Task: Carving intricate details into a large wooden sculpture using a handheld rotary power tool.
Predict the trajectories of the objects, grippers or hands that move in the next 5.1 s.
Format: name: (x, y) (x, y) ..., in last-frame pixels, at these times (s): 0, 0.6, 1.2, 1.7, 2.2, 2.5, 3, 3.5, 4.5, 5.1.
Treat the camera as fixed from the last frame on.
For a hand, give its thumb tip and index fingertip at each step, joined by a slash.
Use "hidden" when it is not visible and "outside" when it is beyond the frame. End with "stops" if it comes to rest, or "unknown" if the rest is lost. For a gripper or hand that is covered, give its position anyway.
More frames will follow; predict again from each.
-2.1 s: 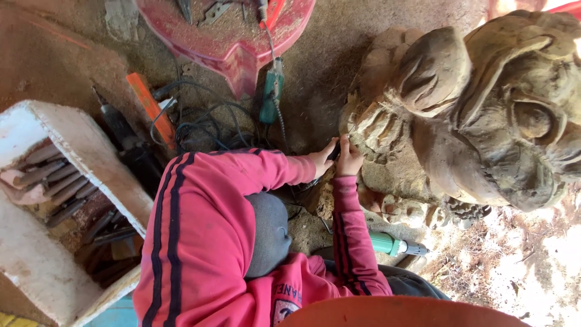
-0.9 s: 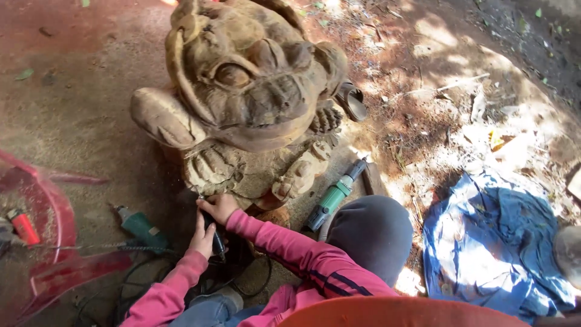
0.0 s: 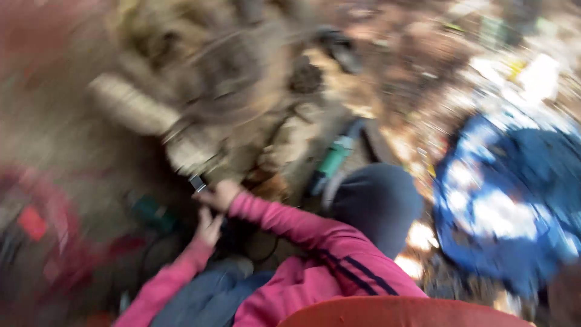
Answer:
black rotary carving tool: (214, 213) (224, 205) (219, 204) (218, 204) (218, 203) (221, 203) stops
right hand: (200, 197)/(210, 197) (202, 191)/(221, 189) (199, 187)/(218, 188) stops

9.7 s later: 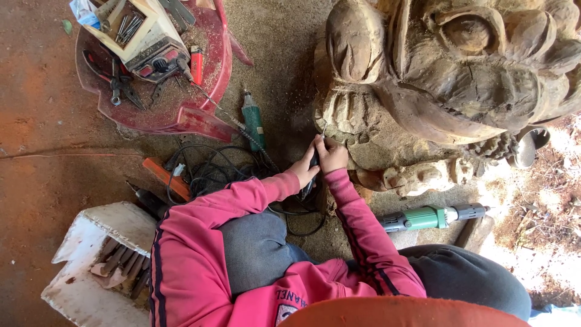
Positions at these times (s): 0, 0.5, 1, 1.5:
left hand: (319, 167)/(314, 142) (320, 165)/(314, 140) (319, 164)/(314, 139) (302, 151)/(305, 138)

